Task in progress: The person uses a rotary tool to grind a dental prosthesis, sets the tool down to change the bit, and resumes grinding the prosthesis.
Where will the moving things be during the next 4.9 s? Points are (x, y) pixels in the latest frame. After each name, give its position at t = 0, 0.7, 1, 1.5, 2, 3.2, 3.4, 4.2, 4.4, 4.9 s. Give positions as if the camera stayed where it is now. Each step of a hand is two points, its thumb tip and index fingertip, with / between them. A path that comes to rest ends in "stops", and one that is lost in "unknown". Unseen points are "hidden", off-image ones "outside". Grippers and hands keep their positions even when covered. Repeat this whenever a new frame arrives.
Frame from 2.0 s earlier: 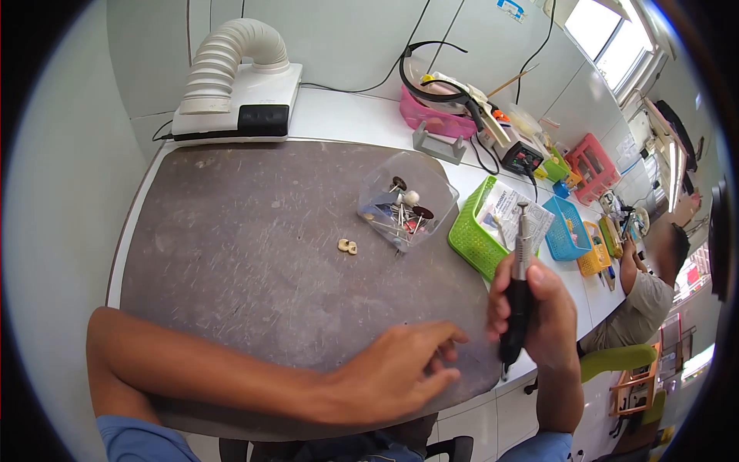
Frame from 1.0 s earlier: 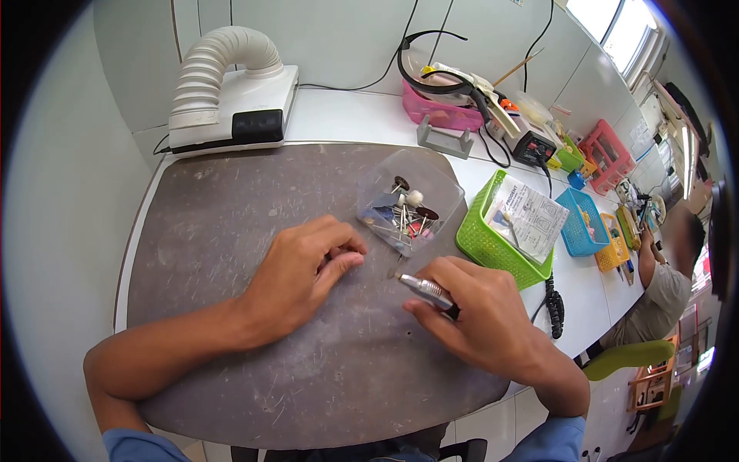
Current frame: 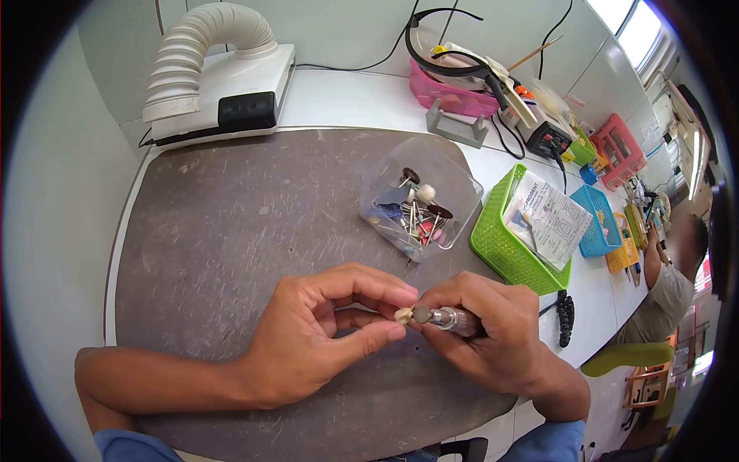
black and silver rotary handpiece: (462, 322) (461, 305) (455, 313) (452, 316) (449, 315) (449, 316) (448, 322) (448, 322) (449, 322) (452, 318)
left hand: (396, 337)/(409, 300) (393, 327)/(398, 299) (395, 333)/(399, 307) (394, 332)/(397, 307) (392, 332)/(398, 308) (394, 326)/(393, 307) stops
right hand: (423, 330)/(428, 305) (409, 342)/(465, 316) (409, 337)/(465, 321) (409, 336)/(462, 321) (408, 335)/(461, 321) (403, 344)/(463, 324) (404, 349)/(464, 326) (403, 347)/(464, 326) (404, 347)/(465, 326) (406, 342)/(467, 323)

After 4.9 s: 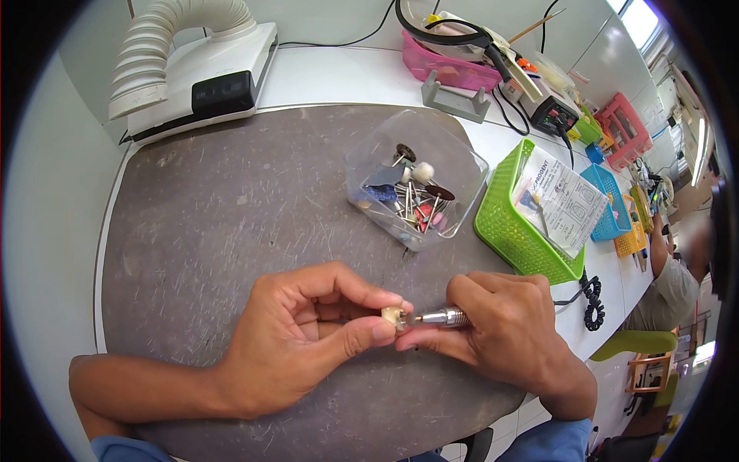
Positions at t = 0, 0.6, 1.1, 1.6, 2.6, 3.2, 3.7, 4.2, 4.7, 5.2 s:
black and silver rotary handpiece: (456, 316) (453, 318) (468, 341) (464, 352) (457, 320) (454, 321) (454, 320) (454, 319) (452, 323) (466, 312)
small ivory dental prosthesis: (394, 318) (394, 322) (396, 317) (403, 328) stops
left hand: (388, 330)/(387, 307) (389, 342)/(390, 314) (384, 337)/(393, 310) (395, 342)/(401, 309) (394, 343)/(402, 313) unknown
right hand: (404, 345)/(473, 321) (403, 340)/(470, 321) (429, 337)/(434, 307) (414, 337)/(422, 316) (402, 356)/(475, 325) (404, 359)/(476, 325) (404, 358)/(478, 324) (403, 358)/(478, 325) (403, 359)/(476, 326) (411, 347)/(483, 319)

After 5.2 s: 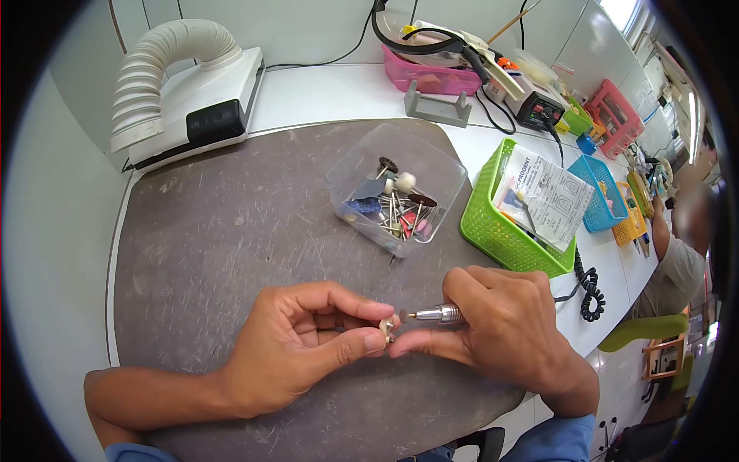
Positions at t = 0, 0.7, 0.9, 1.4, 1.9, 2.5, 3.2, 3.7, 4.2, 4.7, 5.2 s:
black and silver rotary handpiece: (450, 312) (439, 327) (439, 327) (440, 320) (440, 320) (441, 318) (571, 460) (596, 457) (669, 361) (630, 138) (565, 107)
small ivory dental prosthesis: (386, 330) (389, 331) (388, 331) (388, 331) (387, 330) (387, 329) (381, 321) (378, 321) (376, 320) (373, 320) (357, 295)
left hand: (376, 341)/(385, 315) (380, 346)/(383, 317) (379, 342)/(386, 315) (377, 333)/(387, 313) (378, 332)/(387, 314) (377, 332)/(386, 314) (373, 324)/(389, 298) (371, 320)/(387, 294) (370, 322)/(385, 294) (372, 324)/(380, 297) (347, 292)/(353, 266)

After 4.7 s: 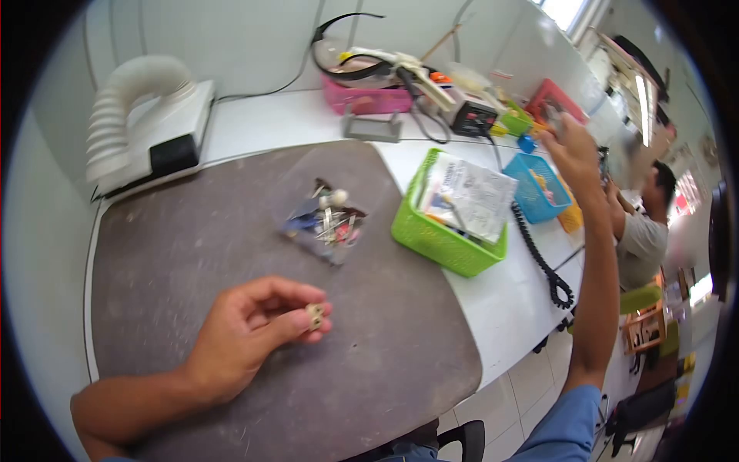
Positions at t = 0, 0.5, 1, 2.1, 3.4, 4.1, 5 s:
black and silver rotary handpiece: (561, 129) (499, 111) (496, 108) (376, 310) (368, 318) stops
small ivory dental prosthesis: (314, 316) (299, 297) (300, 294) (316, 332) stops
left hand: (312, 319)/(319, 297) (289, 294)/(295, 273) (293, 293)/(306, 275) (307, 339)/(319, 316) stops
right hand: (540, 129)/(555, 133) (484, 120)/(502, 121) (484, 119)/(498, 120) (330, 356)/(392, 310) (327, 350)/(389, 316) stops

